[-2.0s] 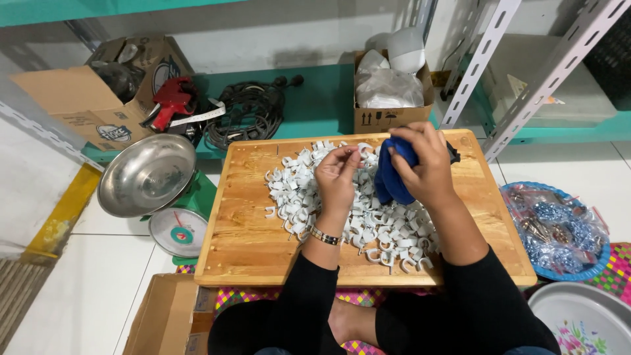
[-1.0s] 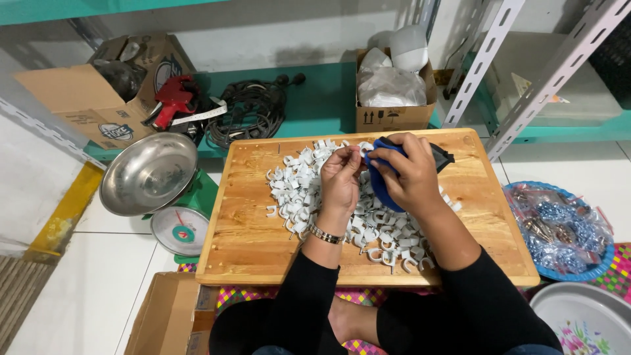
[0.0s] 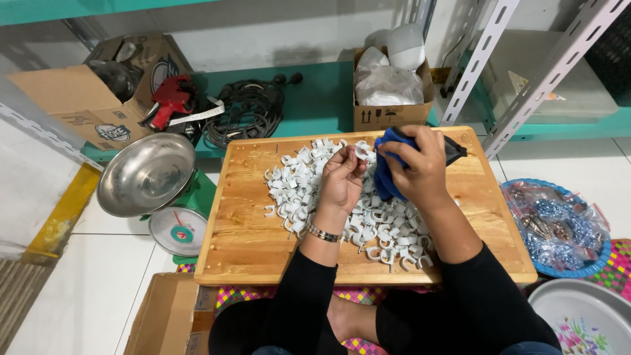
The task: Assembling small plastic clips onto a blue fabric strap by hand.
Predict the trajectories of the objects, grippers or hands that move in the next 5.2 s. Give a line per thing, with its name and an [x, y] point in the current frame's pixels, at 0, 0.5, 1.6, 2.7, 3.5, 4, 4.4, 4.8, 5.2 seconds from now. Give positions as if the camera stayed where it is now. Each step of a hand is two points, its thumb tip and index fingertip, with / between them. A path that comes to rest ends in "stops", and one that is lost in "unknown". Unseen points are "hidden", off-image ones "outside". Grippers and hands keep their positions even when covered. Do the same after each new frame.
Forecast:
white plastic cable clip: [363, 151] [367, 153] [374, 157] stops
left hand: [353, 150]/[355, 148] [365, 152]/[365, 153] [369, 152]/[372, 154] stops

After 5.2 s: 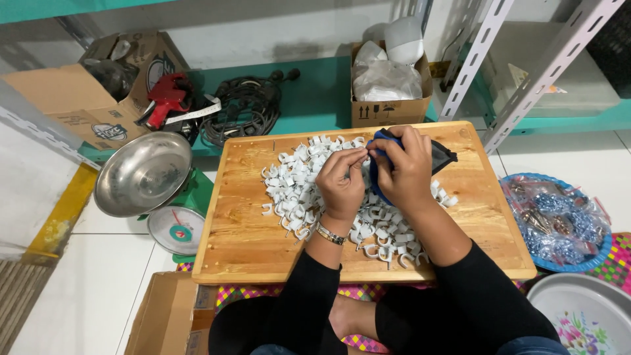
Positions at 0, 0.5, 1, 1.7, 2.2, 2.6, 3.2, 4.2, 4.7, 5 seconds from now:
left hand: [362, 151]/[368, 150] [360, 150]/[365, 150] [367, 153]/[360, 140] [373, 157]/[350, 156] [356, 148]/[337, 153] [351, 147]/[333, 151] [361, 148]/[342, 156] stops
right hand: [371, 147]/[370, 147] [384, 140]/[383, 138] [374, 147]/[371, 141] [371, 147]/[369, 147] [364, 154]/[364, 153] [361, 157]/[362, 154] [365, 150]/[365, 149] stops

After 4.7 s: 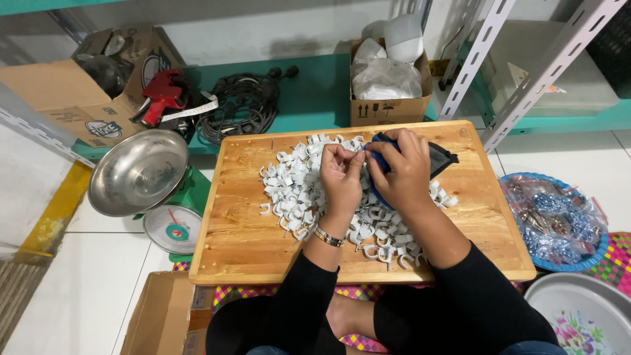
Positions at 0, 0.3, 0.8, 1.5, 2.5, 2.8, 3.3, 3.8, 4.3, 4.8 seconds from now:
left hand: [363, 148]/[346, 156] [362, 149]/[346, 156] [360, 148]/[344, 155] [352, 147]/[340, 152] [352, 149]/[342, 153] [355, 150]/[350, 139] [360, 156]/[354, 138] [361, 159]/[361, 143] stops

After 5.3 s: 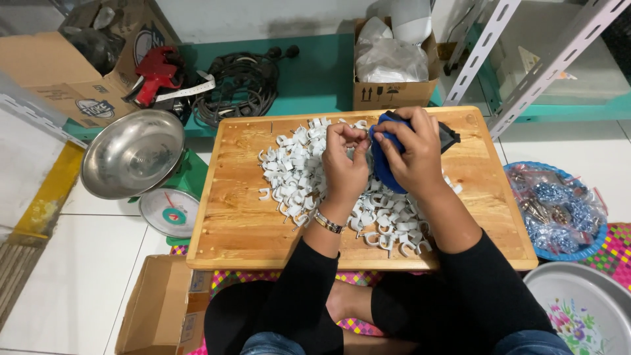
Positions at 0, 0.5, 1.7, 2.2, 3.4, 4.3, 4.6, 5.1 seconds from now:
blue and grey cloth: [392, 150] [392, 151] [396, 154] [395, 154] [399, 144] [414, 133] [366, 151] [307, 183]
white plastic cable clip: [370, 133] [372, 136] [377, 140] [377, 139] [372, 134] [360, 141] [293, 167] [256, 186]
left hand: [365, 138]/[351, 135] [371, 139]/[346, 139] [374, 140]/[354, 145] [372, 140]/[355, 143] [368, 137]/[353, 138] [359, 150]/[354, 142] [295, 182]/[290, 175] [255, 192]/[253, 187]
right hand: [376, 132]/[376, 127] [381, 129]/[378, 126] [382, 128]/[379, 128] [382, 128]/[379, 127] [376, 131]/[375, 131] [369, 134]/[364, 138] [300, 181]/[295, 169] [258, 181]/[262, 184]

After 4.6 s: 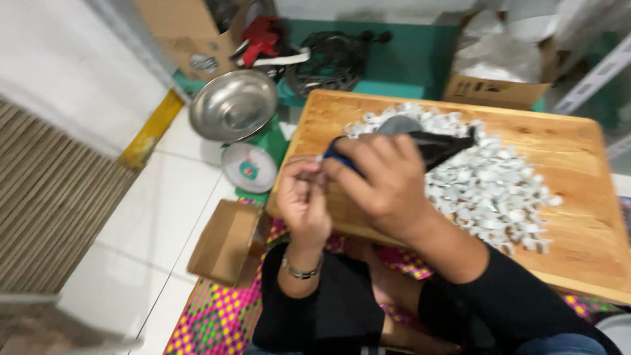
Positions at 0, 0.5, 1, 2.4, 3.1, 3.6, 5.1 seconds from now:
blue and grey cloth: [399, 146] [329, 179] [319, 195] [435, 171] [425, 154] stops
white plastic cable clip: [320, 161] [278, 180] hidden hidden hidden hidden hidden
white plastic cable clip: hidden hidden hidden [398, 140] [395, 125] [395, 126] [391, 130]
left hand: [321, 175]/[317, 168] [276, 186]/[274, 180] [280, 189]/[276, 188] [392, 141]/[395, 139] [387, 131]/[391, 129] stops
right hand: [331, 173]/[326, 161] [281, 174]/[284, 178] [285, 182]/[286, 180] [409, 146]/[405, 138] [400, 132]/[400, 127] stops

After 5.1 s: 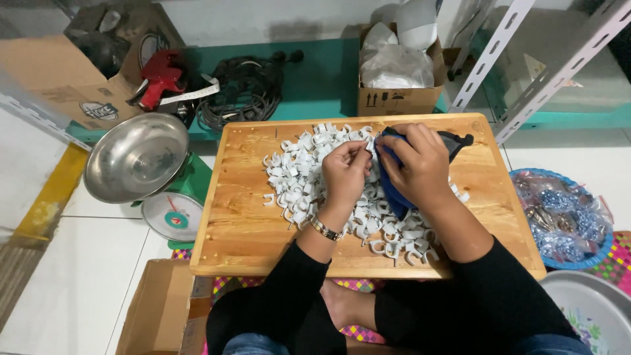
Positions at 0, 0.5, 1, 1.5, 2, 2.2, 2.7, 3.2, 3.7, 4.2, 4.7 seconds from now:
right hand: [381, 145]/[382, 141] [378, 148]/[380, 145] [373, 153]/[375, 149] [378, 142]/[379, 139] [380, 145]/[380, 142] [377, 148]/[377, 146] [392, 139]/[391, 135] [388, 144]/[385, 142] [389, 139]/[388, 136] stops

